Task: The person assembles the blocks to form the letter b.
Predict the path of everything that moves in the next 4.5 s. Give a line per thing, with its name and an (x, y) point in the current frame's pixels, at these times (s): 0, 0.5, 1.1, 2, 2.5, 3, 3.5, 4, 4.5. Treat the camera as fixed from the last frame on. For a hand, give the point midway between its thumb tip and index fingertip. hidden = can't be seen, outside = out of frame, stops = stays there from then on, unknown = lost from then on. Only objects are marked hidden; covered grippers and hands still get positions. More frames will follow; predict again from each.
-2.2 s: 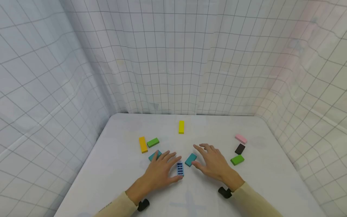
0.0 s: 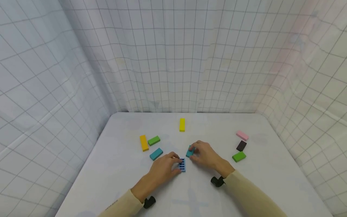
teal block: (190, 153) (188, 150) (187, 150) (184, 150) (183, 151) (182, 151) stops
right hand: (185, 155) (182, 152) (181, 151) (178, 152) (178, 152) stops

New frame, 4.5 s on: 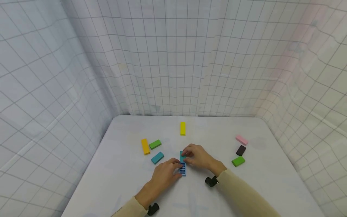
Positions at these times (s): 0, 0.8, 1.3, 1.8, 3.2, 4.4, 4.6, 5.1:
yellow block: (183, 128) (183, 128) (183, 128) (183, 128) (183, 131) (183, 136) (183, 137) (183, 140)
right hand: (178, 158) (179, 155) (181, 142) (182, 134) (179, 136) (179, 140) (179, 141) (178, 145)

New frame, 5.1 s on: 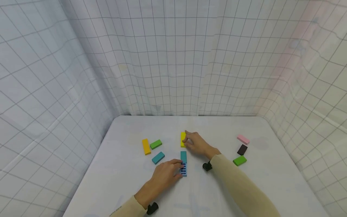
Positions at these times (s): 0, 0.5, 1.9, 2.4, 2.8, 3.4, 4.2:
left hand: (177, 171) (177, 172) (177, 172) (178, 171) (178, 171) (179, 176) (176, 182)
right hand: (179, 144) (179, 148) (179, 149) (179, 148) (179, 147) (173, 144) (158, 145)

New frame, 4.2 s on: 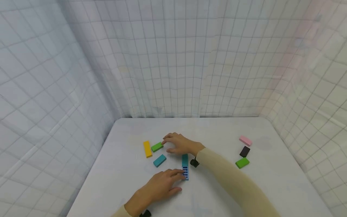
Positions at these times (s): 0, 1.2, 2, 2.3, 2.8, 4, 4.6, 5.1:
orange block: (147, 149) (147, 149) (148, 150) (148, 150) (148, 148) (163, 137) (175, 131) (182, 129)
right hand: (159, 148) (144, 152) (144, 152) (143, 151) (143, 149) (157, 138) (170, 134) (175, 132)

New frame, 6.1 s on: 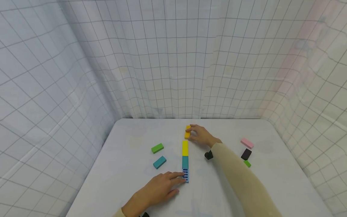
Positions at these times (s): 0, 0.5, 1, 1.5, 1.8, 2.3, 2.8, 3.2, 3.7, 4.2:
right hand: (182, 135) (180, 134) (180, 135) (179, 136) (179, 136) (180, 136) (180, 137) (183, 138) (196, 138) (215, 137)

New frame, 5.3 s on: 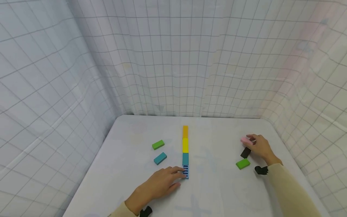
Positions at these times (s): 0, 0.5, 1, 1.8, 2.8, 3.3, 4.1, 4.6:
pink block: (247, 142) (246, 141) (238, 139) (205, 146) (196, 146) stops
right hand: (240, 140) (238, 140) (230, 138) (197, 146) (188, 147) stops

